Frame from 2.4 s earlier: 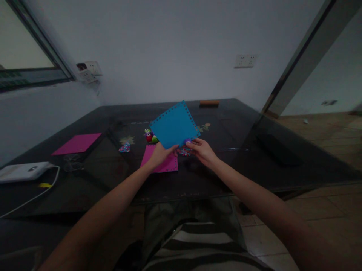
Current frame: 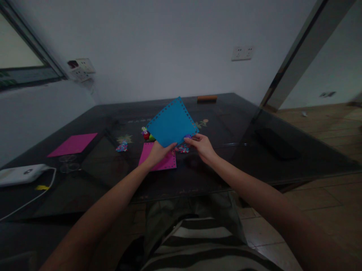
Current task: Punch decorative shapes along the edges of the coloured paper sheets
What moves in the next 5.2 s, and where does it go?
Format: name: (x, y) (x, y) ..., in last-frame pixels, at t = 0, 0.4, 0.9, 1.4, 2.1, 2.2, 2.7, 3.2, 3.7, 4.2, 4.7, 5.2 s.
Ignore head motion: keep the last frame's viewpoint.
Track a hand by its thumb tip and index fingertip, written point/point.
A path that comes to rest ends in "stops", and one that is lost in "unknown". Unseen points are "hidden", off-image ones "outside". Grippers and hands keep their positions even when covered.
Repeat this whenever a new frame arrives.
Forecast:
purple craft punch: (187, 139) (187, 138) (187, 138) (187, 138) (187, 138) (187, 138) (186, 140) (187, 140) (187, 139) (185, 143) (188, 140) (200, 126)
left hand: (176, 143)/(175, 146) (177, 143)/(175, 146) (176, 143)/(175, 146) (177, 144)/(175, 146) (177, 144)/(175, 146) (177, 144)/(175, 146) (176, 143)/(174, 143) (173, 141)/(171, 140) (173, 141)/(170, 141) (173, 141)/(171, 140) (172, 139)/(171, 140) (169, 139)/(167, 143)
right hand: (184, 139)/(187, 138) (184, 139)/(188, 138) (184, 139)/(187, 137) (184, 139)/(188, 137) (184, 138)/(187, 138) (184, 139)/(187, 137) (183, 141)/(185, 138) (188, 133)/(185, 141) (187, 133)/(184, 141) (182, 142)/(181, 145) (184, 142)/(184, 136) (196, 128)/(197, 125)

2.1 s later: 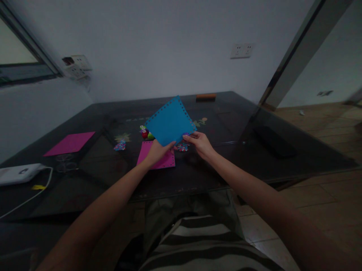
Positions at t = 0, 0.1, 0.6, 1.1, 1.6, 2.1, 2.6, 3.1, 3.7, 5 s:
purple craft punch: (186, 136) (185, 136) (185, 138) (186, 138) (186, 138) (184, 141) (187, 138) (199, 124) (219, 126) hidden
left hand: (176, 142)/(174, 144) (175, 142)/(174, 144) (174, 141)/(173, 142) (172, 139)/(169, 138) (171, 139)/(169, 139) (172, 139)/(170, 139) (170, 138)/(169, 139) (168, 137)/(166, 141) (171, 138)/(168, 137) (174, 142)/(172, 143)
right hand: (183, 137)/(185, 136) (183, 137)/(186, 136) (182, 139)/(184, 137) (187, 132)/(184, 139) (186, 131)/(183, 140) (181, 140)/(180, 143) (183, 140)/(182, 135) (195, 126)/(195, 123) (216, 127)/(217, 124) (201, 121)/(200, 124)

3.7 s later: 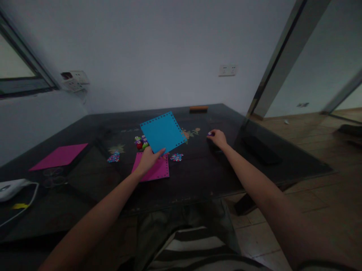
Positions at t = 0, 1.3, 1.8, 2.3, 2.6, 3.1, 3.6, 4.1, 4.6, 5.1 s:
blue paper sheet: (163, 133) (170, 137) (176, 139) (193, 138) (210, 148) (212, 154) stops
left hand: (165, 149)/(163, 147) (168, 153)/(166, 153) (165, 148)/(166, 151) (169, 147)/(170, 146) (197, 164)/(201, 160) (204, 172)/(208, 165) (203, 171)/(207, 165) (203, 172)/(207, 165) (203, 172)/(207, 166) (192, 157)/(197, 153)
right hand: (208, 137)/(209, 134) (193, 132)/(192, 134) (189, 139)/(192, 139) (204, 137)/(205, 136) (221, 147)/(221, 144) (224, 151)/(223, 144) (223, 153)/(222, 147) (223, 153)/(223, 148) (224, 153)/(222, 149) (223, 146)/(223, 144)

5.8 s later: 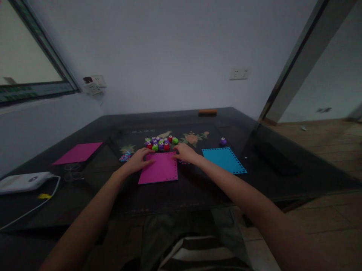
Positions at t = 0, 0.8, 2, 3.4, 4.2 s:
pink paper sheet with punched edges: (159, 167) (159, 165) (159, 164) (190, 140) (189, 142)
right hand: (171, 157)/(174, 152) (169, 159)/(171, 152) (170, 159)/(172, 150) (198, 141)/(197, 139) (198, 143)/(197, 142)

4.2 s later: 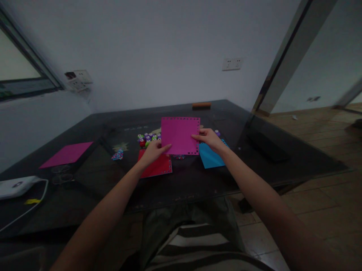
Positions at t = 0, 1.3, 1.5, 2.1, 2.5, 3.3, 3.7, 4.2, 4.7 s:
pink paper sheet with punched edges: (180, 135) (182, 135) (183, 134) (185, 132) (185, 131) (185, 130) stops
left hand: (171, 145)/(169, 150) (169, 142)/(167, 149) (148, 134)/(151, 136) (140, 139)/(141, 136) (138, 142)/(139, 138) (143, 140)/(144, 137) unknown

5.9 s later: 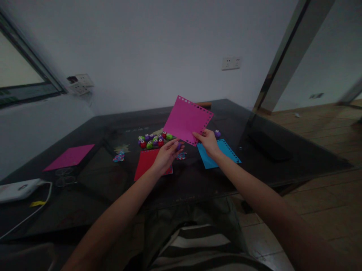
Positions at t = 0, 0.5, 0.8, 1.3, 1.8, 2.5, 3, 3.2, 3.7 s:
right hand: (192, 132)/(193, 131) (191, 133)/(192, 130) (191, 132)/(192, 130) (192, 132)/(192, 131) (190, 134)/(191, 132) (185, 139)/(187, 139) stops

